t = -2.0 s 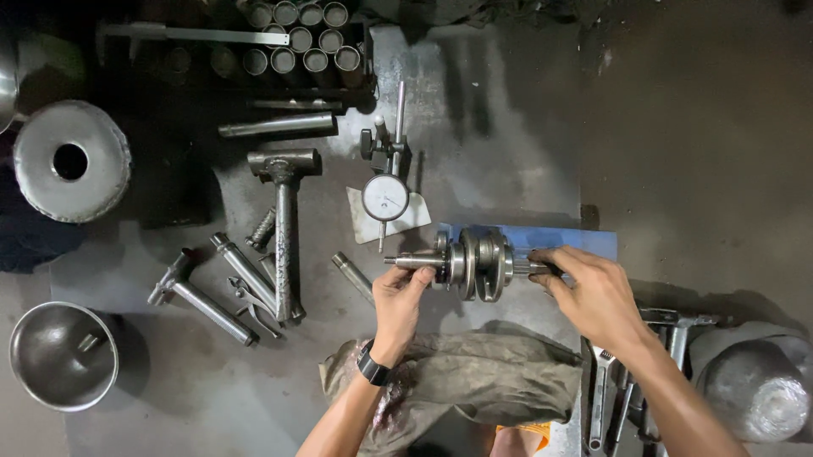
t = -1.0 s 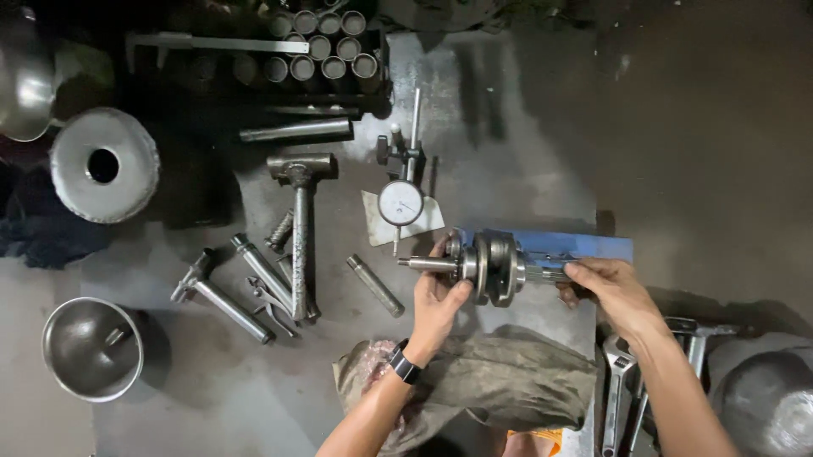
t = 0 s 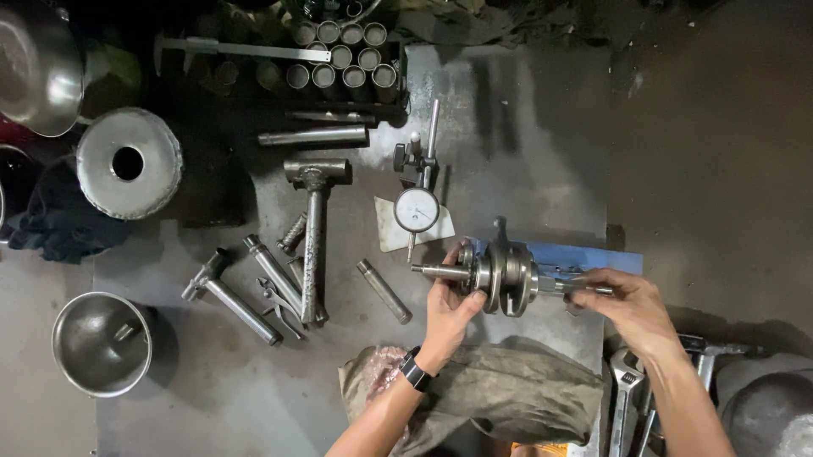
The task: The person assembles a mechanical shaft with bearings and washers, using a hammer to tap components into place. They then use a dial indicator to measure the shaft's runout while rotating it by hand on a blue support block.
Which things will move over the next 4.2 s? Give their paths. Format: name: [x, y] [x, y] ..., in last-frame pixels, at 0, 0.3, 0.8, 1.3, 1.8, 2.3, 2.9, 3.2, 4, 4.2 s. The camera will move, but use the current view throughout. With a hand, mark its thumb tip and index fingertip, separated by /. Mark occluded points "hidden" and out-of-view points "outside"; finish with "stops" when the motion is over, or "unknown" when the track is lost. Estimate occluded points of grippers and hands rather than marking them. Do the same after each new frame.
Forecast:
steel crankshaft with bearings: [507, 278] [508, 278] [509, 282] [507, 281] [503, 281] [509, 276] [514, 278] [522, 275] [524, 285] [523, 283]
dial indicator on magnetic stand: [418, 190] [418, 190] [418, 190] [418, 190] [418, 190] [416, 188] [444, 180] [463, 181] stops
left hand: [483, 294]/[459, 248] [483, 294]/[460, 248] [483, 297]/[460, 251] [481, 296]/[459, 253] [463, 297]/[444, 252] [412, 183]/[405, 135] [432, 174]/[430, 122] [448, 177]/[437, 118] stops
right hand: [578, 299]/[578, 285] [583, 288]/[575, 284] [576, 300]/[576, 283] [580, 288]/[574, 296] [579, 288]/[572, 270] [617, 262]/[589, 260] [615, 262]/[590, 258] [622, 255]/[596, 258] [605, 280]/[600, 292] [601, 279]/[600, 300]

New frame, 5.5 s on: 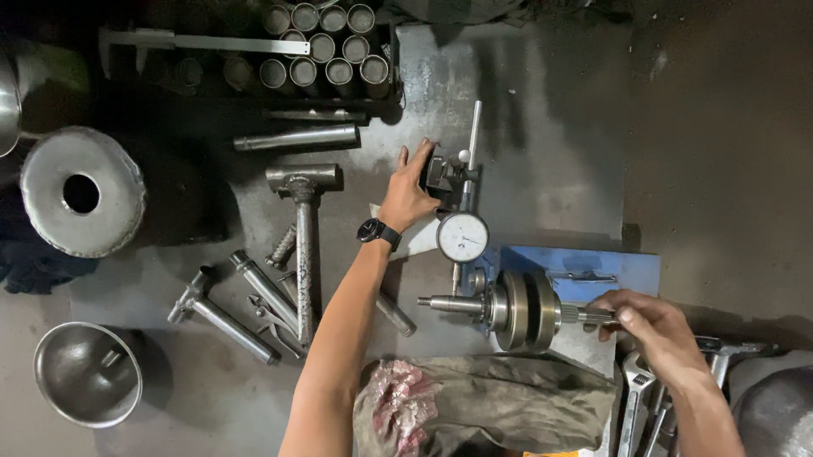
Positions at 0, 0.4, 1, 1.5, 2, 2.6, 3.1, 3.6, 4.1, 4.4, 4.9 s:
steel crankshaft with bearings: [523, 311] [523, 310] [524, 311] [524, 310] [522, 310] [522, 312] [521, 309] [503, 308] [580, 456] [610, 422] [727, 399]
dial indicator on magnetic stand: [460, 206] [459, 205] [459, 205] [459, 206] [457, 207] [458, 207] [446, 216] stops
left hand: [440, 199]/[432, 141] [438, 200]/[432, 141] [436, 198]/[432, 140] [438, 199]/[432, 142] [435, 199]/[430, 140] [437, 200]/[429, 140] [439, 206]/[421, 144] [450, 319]/[455, 318] [487, 386]/[532, 389] [674, 444]/[677, 443] outside
right hand: [613, 309]/[600, 307] [604, 324]/[600, 315] [614, 306]/[603, 314] [607, 321]/[601, 310] [603, 329]/[601, 308] [601, 325]/[597, 317] [601, 321]/[600, 320] [581, 318]/[578, 317] [572, 362]/[554, 350] [648, 384]/[580, 334] [746, 415]/[736, 407]

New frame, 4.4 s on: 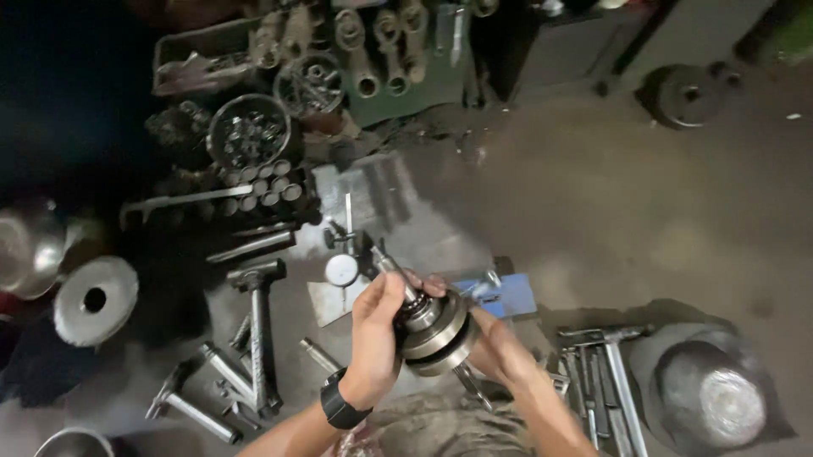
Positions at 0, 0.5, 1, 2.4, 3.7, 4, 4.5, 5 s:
steel crankshaft with bearings: [436, 334] [617, 366] [801, 415] [399, 311] [401, 311] [412, 315] stops
left hand: [400, 276]/[421, 291] [586, 429]/[580, 392] [525, 441]/[530, 424] [361, 329]/[361, 322] [366, 326]/[353, 299] [381, 323]/[371, 300] [380, 322]/[376, 307] [374, 320]/[373, 302]
right hand: [488, 323]/[448, 308] [633, 375]/[630, 373] [776, 414]/outside [441, 309]/[440, 294] [472, 297]/[470, 301] [478, 306]/[481, 321] [479, 321]/[480, 317] [480, 309]/[479, 319]

